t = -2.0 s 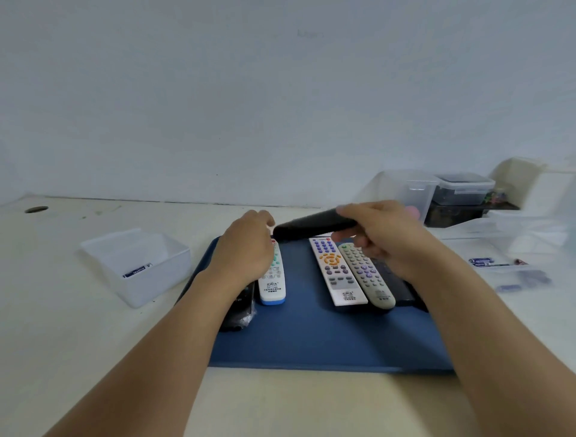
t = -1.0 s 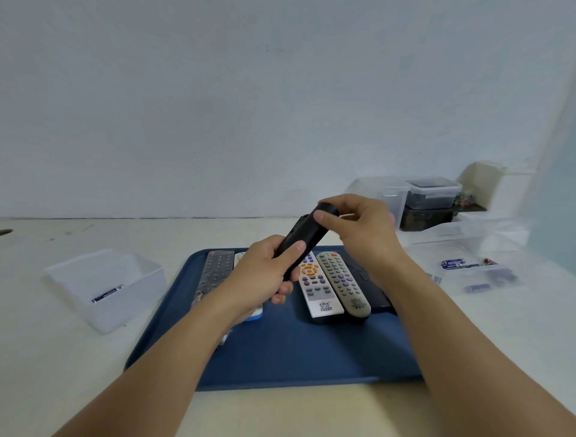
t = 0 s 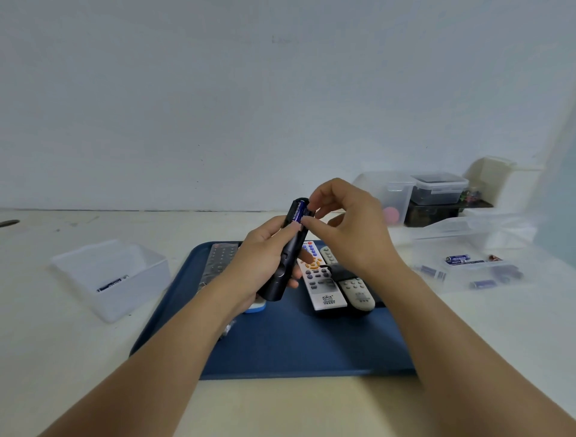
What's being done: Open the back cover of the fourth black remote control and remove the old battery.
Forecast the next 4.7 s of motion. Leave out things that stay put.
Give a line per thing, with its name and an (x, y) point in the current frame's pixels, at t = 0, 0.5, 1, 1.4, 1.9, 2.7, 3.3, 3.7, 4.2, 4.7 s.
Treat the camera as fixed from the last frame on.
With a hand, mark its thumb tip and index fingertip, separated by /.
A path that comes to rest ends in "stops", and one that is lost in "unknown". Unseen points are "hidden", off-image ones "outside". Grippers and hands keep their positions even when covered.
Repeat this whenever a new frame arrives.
slim black remote control: (287, 249) (288, 246) (296, 250) (296, 248) (304, 246) (293, 246) (291, 257) (289, 251) (291, 248) (285, 208)
purple-blue AAA battery: (301, 213) (298, 213) (302, 211) (306, 209) (305, 212) (302, 217) (303, 210) (304, 206) (340, 225) (329, 226)
purple-blue AAA battery: (297, 212) hidden hidden hidden hidden hidden hidden hidden (311, 216) (275, 246)
left hand: (299, 221)/(310, 224) (301, 222)/(312, 219) (306, 230)/(320, 230) (305, 221)/(319, 223) (315, 233)/(328, 239) (301, 222)/(311, 229) (302, 226)/(307, 235) (300, 218)/(304, 229) (296, 218)/(309, 233) (277, 212)/(293, 205)
right hand: (306, 218)/(311, 207) (306, 214)/(302, 198) (315, 210)/(310, 203) (310, 210)/(312, 192) (317, 205)/(310, 194) (316, 209)/(304, 205) (309, 207)/(302, 202) (300, 204)/(302, 198) (324, 200)/(316, 213) (273, 234)/(289, 260)

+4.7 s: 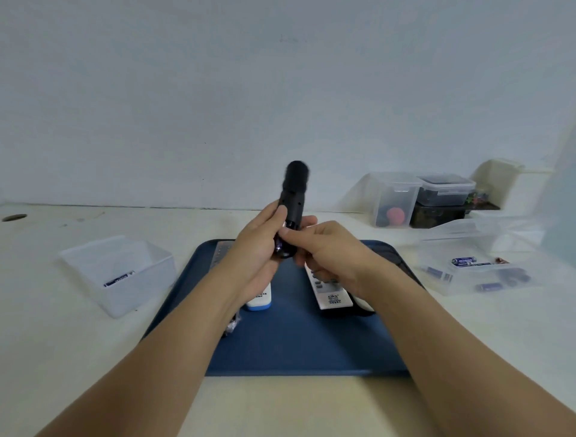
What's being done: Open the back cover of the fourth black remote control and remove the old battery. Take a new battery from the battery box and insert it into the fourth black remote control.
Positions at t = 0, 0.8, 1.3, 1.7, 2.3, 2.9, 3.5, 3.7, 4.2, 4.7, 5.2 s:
slim black remote control: (292, 207) (280, 208) (282, 211) (287, 209) (315, 226) (315, 230) (307, 227) (283, 208) (114, 173) (19, 224) (31, 220)
white translucent battery box: (122, 276) (122, 276) (122, 276) (122, 276) (122, 276) (122, 276) (122, 276) (122, 276) (122, 276) (108, 267) (111, 266)
purple-blue AAA battery: (335, 226) (316, 227) (311, 228) (308, 229) (433, 199) (497, 232) hidden hidden hidden hidden hidden
purple-blue AAA battery: (281, 244) (282, 242) (329, 229) (370, 218) (438, 200) hidden hidden hidden hidden hidden hidden
left hand: (284, 211)/(300, 204) (275, 212)/(286, 186) (277, 213)/(290, 190) (285, 218)/(295, 194) (309, 227)/(319, 202) (310, 230)/(323, 205) (300, 227)/(315, 223) (291, 221)/(297, 219) (138, 198)/(127, 213) (102, 236)/(72, 254) (107, 240)/(98, 235)
right hand: (279, 232)/(295, 259) (287, 229)/(286, 224) (290, 227)/(282, 226) (292, 228)/(283, 220) (434, 200)/(433, 199) (517, 238)/(509, 220) (496, 203)/(496, 205) (429, 196)/(429, 192) (188, 245)/(165, 236) (158, 287)/(157, 301) (161, 277)/(152, 281)

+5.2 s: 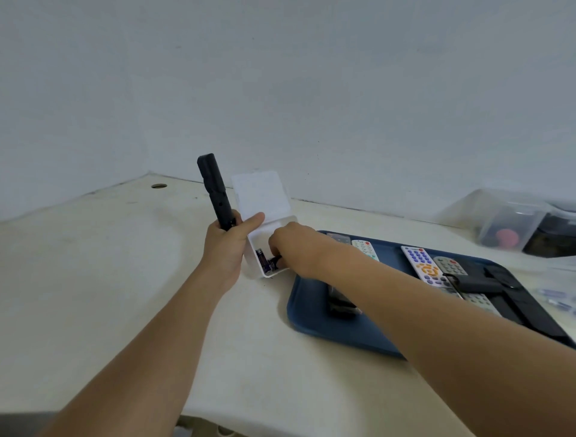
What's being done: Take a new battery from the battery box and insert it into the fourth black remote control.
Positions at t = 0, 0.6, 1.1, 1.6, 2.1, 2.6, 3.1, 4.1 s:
slim black remote control: (217, 194) (221, 201) (256, 173) (422, 219) (427, 222) (398, 211) (397, 205) (396, 206)
white translucent battery box: (268, 239) (263, 244) (294, 249) stops
purple-blue AAA battery: (274, 255) (271, 246) (362, 222) (435, 237) (415, 253) (405, 247) (394, 242) hidden
purple-blue AAA battery: hidden hidden (375, 215) (459, 231) (432, 234) (394, 236) (439, 219) (408, 234)
left hand: (267, 218)/(251, 212) (250, 216)/(239, 236) (279, 181)/(278, 213) (418, 221)/(439, 238) (425, 233)/(443, 238) (403, 226)/(416, 229) (402, 216)/(413, 214) (410, 225)/(417, 210)
right hand: (294, 255)/(287, 257) (275, 243)/(282, 253) (369, 221)/(363, 218) (446, 237)/(443, 230) (424, 242)/(422, 229) (400, 241)/(394, 236) (437, 221)/(433, 208) (411, 244)/(407, 239)

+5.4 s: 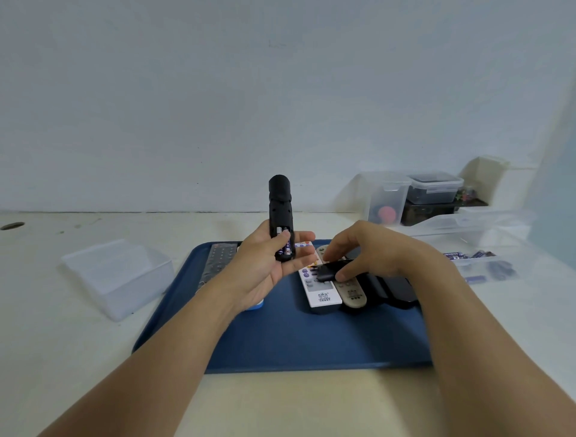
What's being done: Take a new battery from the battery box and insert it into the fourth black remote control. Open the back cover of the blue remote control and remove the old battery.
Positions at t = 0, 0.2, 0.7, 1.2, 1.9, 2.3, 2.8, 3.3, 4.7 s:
slim black remote control: (281, 217) (280, 215) (273, 218) (273, 203) (283, 208) (298, 221) (291, 224) (278, 225) (280, 297)
black remote back cover: (334, 270) (331, 270) (324, 267) (282, 229) (282, 234) (290, 241) (283, 241) (265, 248) hidden
blue and white remote control: (256, 305) (256, 305) (256, 305) (256, 305) (256, 305) (256, 305) (256, 305) (256, 305) (259, 227)
left hand: (290, 230)/(299, 221) (282, 223)/(297, 219) (272, 223)/(288, 225) (272, 211)/(292, 208) (278, 213)/(313, 213) (305, 228)/(318, 218) (294, 217)/(303, 240) (275, 208)/(287, 254) (258, 226)/(259, 228)
right hand: (339, 278)/(324, 259) (334, 279)/(321, 258) (329, 278)/(320, 260) (278, 224)/(290, 218) (279, 219)/(295, 207) (298, 212)/(315, 183) (302, 202)/(309, 176) (282, 211)/(288, 183) (286, 221)/(281, 220)

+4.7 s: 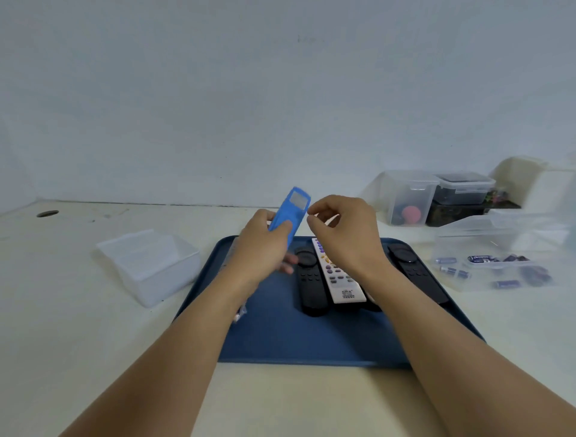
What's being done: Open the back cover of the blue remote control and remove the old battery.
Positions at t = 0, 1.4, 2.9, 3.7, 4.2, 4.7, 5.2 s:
blue and white remote control: (287, 221) (306, 221) (304, 228) (298, 223) (331, 224) (280, 231) (305, 254)
purple-blue AAA battery: hidden (309, 238) (308, 245) (307, 233) (368, 240) hidden hidden
purple-blue AAA battery: hidden (301, 237) hidden hidden (325, 229) (318, 223) (311, 218)
left hand: (285, 220)/(286, 222) (298, 211)/(318, 221) (299, 221)/(308, 219) (308, 222)/(305, 209) (322, 234)/(330, 211) (267, 194)/(288, 199) (317, 240)/(328, 202)
right hand: (314, 216)/(309, 215) (346, 210)/(347, 201) (316, 218)/(299, 216) (309, 216)/(307, 205) (350, 184)/(341, 203) (287, 231)/(298, 234) (319, 213)/(318, 205)

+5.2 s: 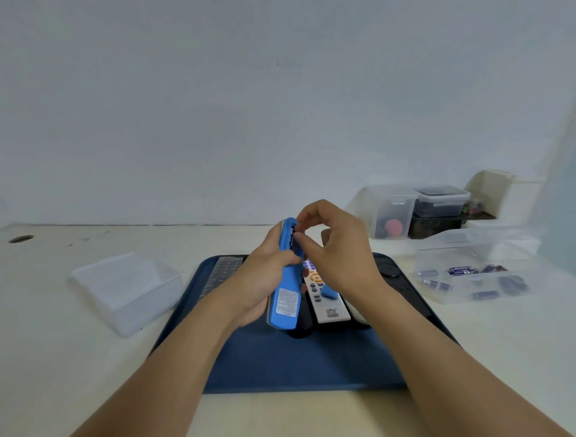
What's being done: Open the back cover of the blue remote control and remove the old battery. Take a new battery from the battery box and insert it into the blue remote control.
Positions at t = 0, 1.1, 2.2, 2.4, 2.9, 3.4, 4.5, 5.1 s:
blue and white remote control: (287, 275) (291, 285) (344, 275) (362, 273) (313, 270) (69, 294) (76, 305) (72, 304)
purple-blue AAA battery: hidden hidden (500, 268) (523, 257) hidden hidden hidden hidden
purple-blue AAA battery: (293, 238) hidden (504, 278) (517, 262) hidden hidden hidden hidden
left hand: (299, 259)/(309, 221) (297, 256)/(308, 231) (358, 250)/(357, 236) (376, 247)/(374, 232) (336, 248)/(333, 237) (96, 258)/(86, 263) (106, 266)/(111, 248) (97, 261)/(105, 250)
right hand: (300, 233)/(299, 225) (299, 228)/(288, 225) (496, 265)/(491, 252) (529, 250)/(515, 239) (493, 231)/(482, 231) (159, 301)/(143, 273) (146, 303)/(158, 295) (135, 311)/(147, 315)

